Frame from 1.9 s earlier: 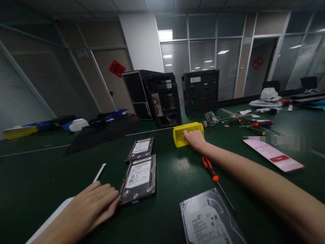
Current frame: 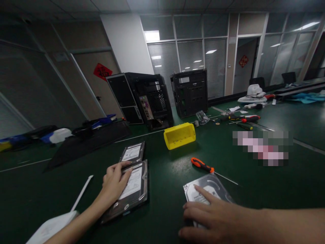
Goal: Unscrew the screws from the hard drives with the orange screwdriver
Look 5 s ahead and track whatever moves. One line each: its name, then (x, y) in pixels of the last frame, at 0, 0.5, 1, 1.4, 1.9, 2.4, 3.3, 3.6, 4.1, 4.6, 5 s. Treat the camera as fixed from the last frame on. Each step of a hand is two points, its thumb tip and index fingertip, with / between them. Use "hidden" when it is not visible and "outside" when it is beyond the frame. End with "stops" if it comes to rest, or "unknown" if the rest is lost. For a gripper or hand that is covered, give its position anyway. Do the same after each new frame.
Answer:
hard drive with white label: (211, 200) (235, 174) (239, 162) stops
hard drive with white label: (130, 187) (178, 183) (215, 219) (212, 215) (210, 218) stops
left hand: (131, 168)/(130, 164) (172, 164)/(172, 156) (200, 195)/(194, 173) (197, 200)/(188, 172) (183, 185)/(182, 189) (179, 142)/(178, 142) (174, 167)/(173, 168) (166, 170)/(168, 165) (184, 177)/(185, 173) (170, 172)/(169, 175) (151, 168)/(146, 166)
right hand: outside/(181, 238) (239, 206)/(212, 175) (201, 173)/(209, 173) (205, 176)/(210, 174) (182, 140)/(184, 138) (189, 166)/(190, 168) (200, 237)/(191, 235) (188, 207)/(183, 205) unknown

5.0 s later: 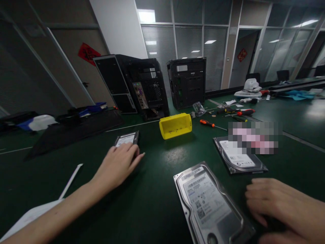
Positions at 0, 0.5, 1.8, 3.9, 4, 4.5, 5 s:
hard drive with white label: (238, 155) (238, 155) (236, 132) (234, 121) stops
hard drive with white label: (208, 203) (205, 197) (207, 134) (213, 123) stops
hard drive with white label: (126, 143) (126, 142) (125, 147) (137, 175) (138, 177) (161, 192) (178, 193)
left hand: (144, 156)/(139, 155) (134, 145)/(124, 137) (139, 137)/(126, 132) (146, 168)/(144, 149) (148, 167)/(144, 149) (164, 185)/(159, 160) (172, 212)/(160, 164)
right hand: (263, 240)/(261, 231) outside/(183, 239) (203, 150)/(195, 140) (205, 145)/(202, 129) (199, 144)/(195, 131) (209, 134)/(204, 130) (189, 180)/(197, 187)

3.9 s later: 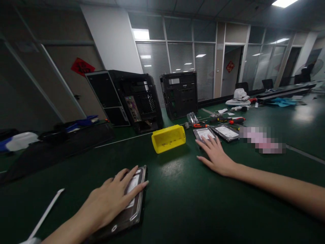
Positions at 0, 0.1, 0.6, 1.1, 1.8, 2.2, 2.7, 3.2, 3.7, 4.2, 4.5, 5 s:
hard drive with white label: (127, 200) (128, 203) (154, 219) (173, 220) (177, 212) stops
left hand: (138, 190)/(136, 167) (140, 189)/(136, 168) (157, 211)/(152, 180) outside/(152, 186) (153, 185)/(159, 183) (147, 189)/(153, 187) (152, 186)/(152, 188) (154, 194)/(150, 198) (151, 221)/(152, 226) (155, 215)/(153, 224) (154, 218)/(152, 227) (153, 218)/(151, 228)
right hand: (200, 159)/(197, 142) (194, 158)/(189, 144) (203, 146)/(199, 143) (184, 203)/(193, 209) (189, 193)/(198, 199) (178, 171)/(186, 175) (175, 172)/(183, 169) (195, 179)/(197, 183) (192, 171)/(204, 180) (187, 184)/(196, 196) (198, 170)/(199, 179) (199, 233)/(206, 228)

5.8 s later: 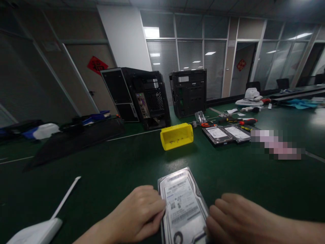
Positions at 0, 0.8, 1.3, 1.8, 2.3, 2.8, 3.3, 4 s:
left hand: (161, 211)/(159, 219) (160, 211)/(159, 220) (159, 212)/(156, 222) (160, 215)/(156, 225) (160, 215)/(156, 225) (160, 215)/(156, 225) (159, 216)/(155, 226) (160, 218)/(156, 226)
right hand: (210, 231)/(218, 230) (216, 235)/(218, 226) (178, 132)/(174, 136) (168, 124)/(169, 124) (174, 144)/(167, 145) (171, 161)/(165, 157) (177, 160)/(171, 162) (178, 129)/(176, 129)

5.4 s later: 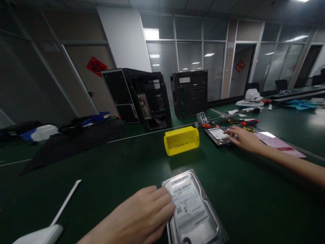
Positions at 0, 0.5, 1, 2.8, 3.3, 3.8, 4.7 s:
orange screwdriver: (210, 125) (210, 125) (210, 125) (210, 125) (214, 125) (223, 101) (172, 150)
left hand: (163, 220)/(170, 219) (166, 205)/(165, 186) (167, 201)/(168, 185) (166, 198)/(168, 185) (166, 201)/(167, 187) (168, 202)/(168, 187) (168, 203)/(168, 187)

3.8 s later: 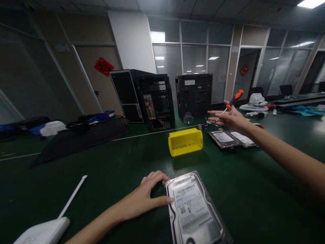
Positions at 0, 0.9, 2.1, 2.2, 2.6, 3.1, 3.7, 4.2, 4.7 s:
orange screwdriver: (230, 104) (183, 149) (167, 153) (166, 154) (166, 151) (163, 156) (163, 157) (160, 156) (158, 158)
left hand: (172, 200)/(172, 187) (173, 201)/(172, 187) (171, 209)/(169, 188) stops
right hand: (218, 116)/(220, 103) (176, 122)/(179, 126) (162, 128)/(164, 141) (162, 128)/(164, 141) (163, 126)/(164, 139) (158, 132)/(160, 146) (158, 132)/(160, 145) (152, 136)/(156, 142) (150, 137)/(153, 136)

